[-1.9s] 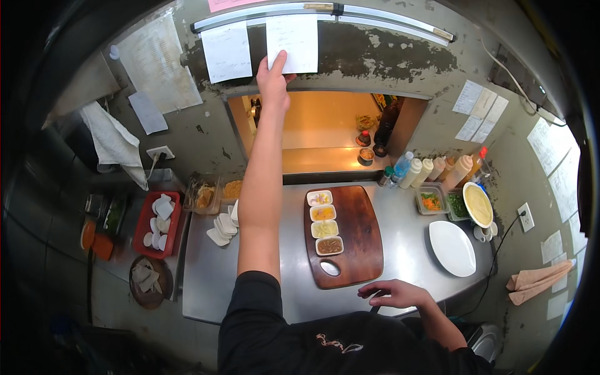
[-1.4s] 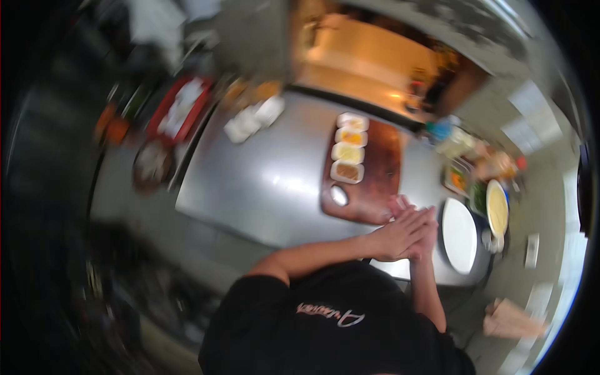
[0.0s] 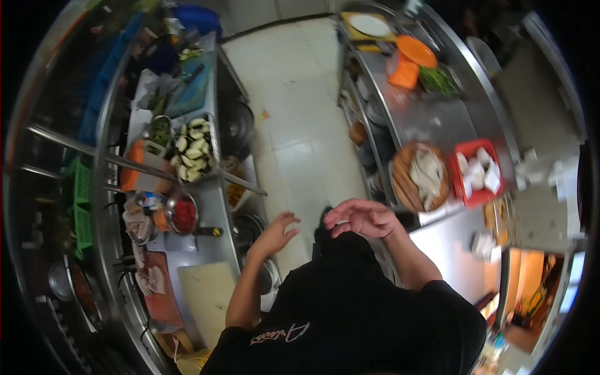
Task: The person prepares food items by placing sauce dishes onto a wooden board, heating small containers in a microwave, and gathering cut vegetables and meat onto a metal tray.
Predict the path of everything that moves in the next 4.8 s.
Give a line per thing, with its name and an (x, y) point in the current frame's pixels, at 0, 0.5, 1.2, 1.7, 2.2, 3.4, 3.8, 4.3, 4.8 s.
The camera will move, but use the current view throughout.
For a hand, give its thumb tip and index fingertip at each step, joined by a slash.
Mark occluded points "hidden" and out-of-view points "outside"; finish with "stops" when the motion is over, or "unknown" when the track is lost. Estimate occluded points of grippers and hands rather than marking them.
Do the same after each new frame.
stainless steel refrigerator door: hidden outside outside outside outside outside (396, 7) (389, 3) (389, 3)
left hand: (297, 229)/(298, 219) (263, 103)/(265, 102) (276, 10)/(278, 12) outside outside outside outside outside outside
right hand: (378, 214)/(337, 212) (266, 46)/(245, 63) outside outside outside outside (423, 1)/(422, 6) (385, 11)/(385, 13) outside

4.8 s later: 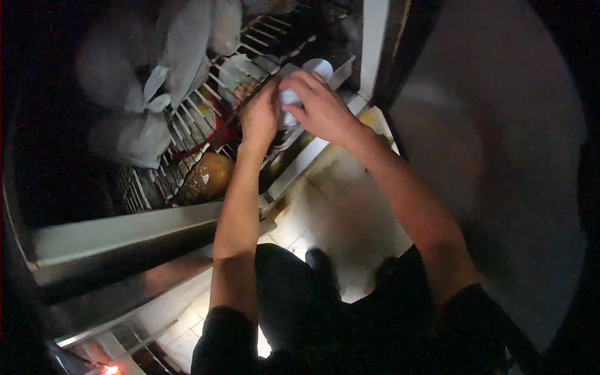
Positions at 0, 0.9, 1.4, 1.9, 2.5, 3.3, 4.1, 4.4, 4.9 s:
stainless steel refrigerator door: (487, 141) (487, 141) (487, 141) (487, 141) (487, 141) (487, 141) (487, 141) (487, 141) (523, 153)
small white lidded container: (291, 101) (282, 93) (261, 103) (258, 99) (276, 92) (274, 94) (261, 106) (296, 199) outside
small white lidded container: (318, 70) (318, 70) (318, 70) (318, 70) (318, 70) hidden (323, 65) (366, 98) hidden
left hand: (274, 92)/(275, 83) (256, 92)/(240, 89) (234, 107)/(224, 103) (254, 109)/(239, 100) (275, 101)/(262, 88) (282, 108)/(262, 96) (274, 114)/(243, 102) (311, 212)/(288, 176) unknown
right hand: (292, 103)/(291, 87) (306, 50)/(313, 48) (277, 101)/(271, 89) (269, 90)/(271, 82) (278, 91)/(283, 84) (298, 81)/(299, 78) (312, 75)/(320, 55) (363, 122)/(392, 88) unknown

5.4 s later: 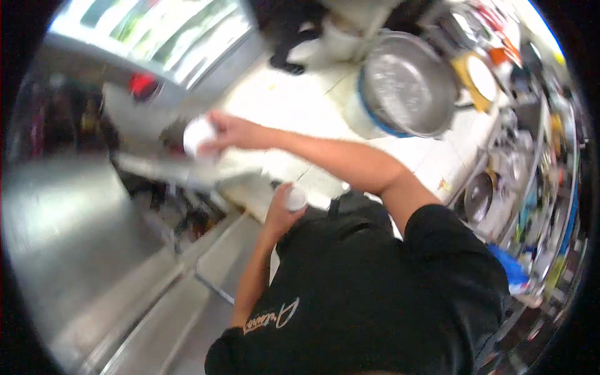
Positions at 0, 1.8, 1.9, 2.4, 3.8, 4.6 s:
small white lidded container: (294, 199) (526, 94) (522, 85) (538, 78) hidden hidden
small white lidded container: (201, 138) (540, 91) (536, 82) (542, 79) hidden hidden
left hand: (302, 208)/(288, 185) (534, 102)/(533, 92) (531, 90)/(529, 81) (540, 77)/(542, 71) unknown
right hand: (204, 155)/(207, 138) (538, 97)/(541, 95) (535, 86)/(538, 83) (539, 78)/(543, 79) unknown

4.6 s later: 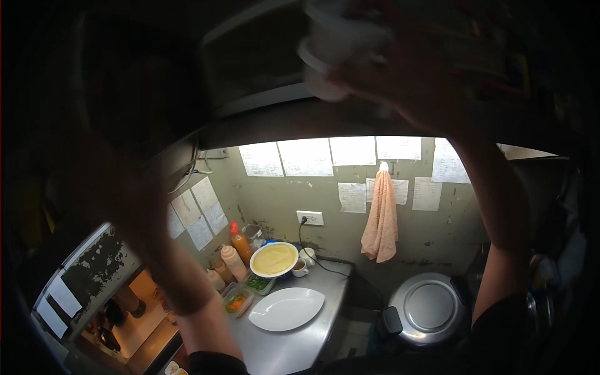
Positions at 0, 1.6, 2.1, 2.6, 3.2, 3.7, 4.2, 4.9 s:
small white lidded container: (325, 73) (274, 77) hidden hidden hidden hidden hidden hidden
small white lidded container: (342, 30) (304, 69) hidden hidden hidden hidden hidden hidden
microwave door: (141, 84) hidden (255, 85) hidden hidden hidden hidden hidden
right hand: (346, 69)/(351, 30) (406, 79)/(404, 73) (388, 248)/(402, 263) (367, 285)/(360, 270) outside/(159, 331) (138, 351)/(118, 311) (142, 339)/(126, 295) (253, 369)/(253, 363)

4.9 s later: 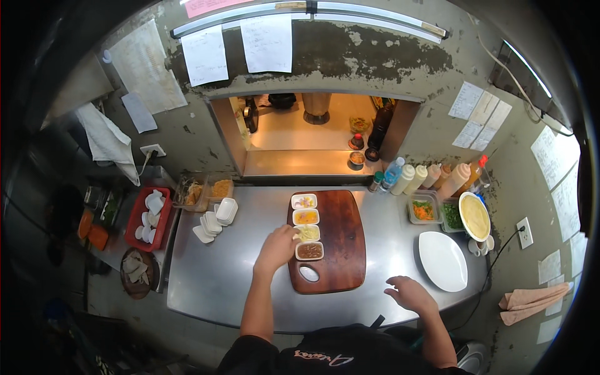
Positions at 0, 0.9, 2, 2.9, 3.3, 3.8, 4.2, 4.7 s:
left hand: (299, 241)/(299, 236) outside unknown
right hand: (386, 291)/(389, 283) (303, 342)/(296, 336) unknown

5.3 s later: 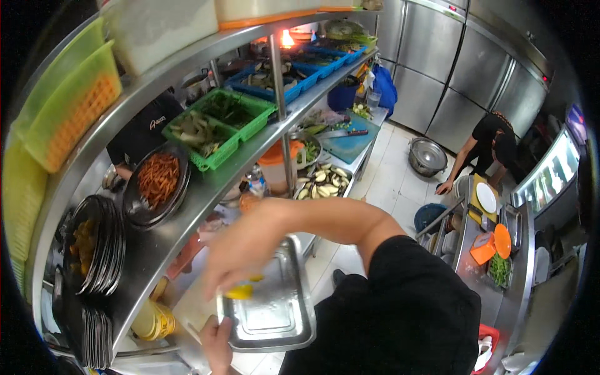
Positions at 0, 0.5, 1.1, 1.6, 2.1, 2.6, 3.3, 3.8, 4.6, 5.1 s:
rectangular metal tray: (267, 300) (354, 183) (351, 130) (354, 107) (352, 105) (348, 112) (351, 109) (329, 140) (331, 332) (298, 326)
single yellow squash chunk: (236, 293) (341, 179) stops
handful of cut tomato pieces: hidden hidden (327, 50) (345, 102) (346, 107) stops
handful of red onion pieces: hidden hidden hidden hidden hidden (303, 47) (343, 112) (328, 139) stops
left hand: (228, 321)/(226, 329) (329, 197)/(327, 208) (331, 141)/(328, 151) (338, 112)/(340, 119) (340, 112)/(343, 119) (335, 121)/(336, 128) (332, 112)/(335, 119) (325, 156)/(328, 159) (324, 355)/(322, 356) (295, 348)/(296, 349)
right hand: (227, 293)/(215, 298) (358, 87)/(353, 82) (336, 45)/(330, 42) (359, 81)/(351, 82) (329, 37)/(322, 35) (310, 43)/(308, 44) (353, 75)/(345, 77) (365, 69)/(358, 70) (375, 214)/(374, 216) (378, 235)/(380, 236)

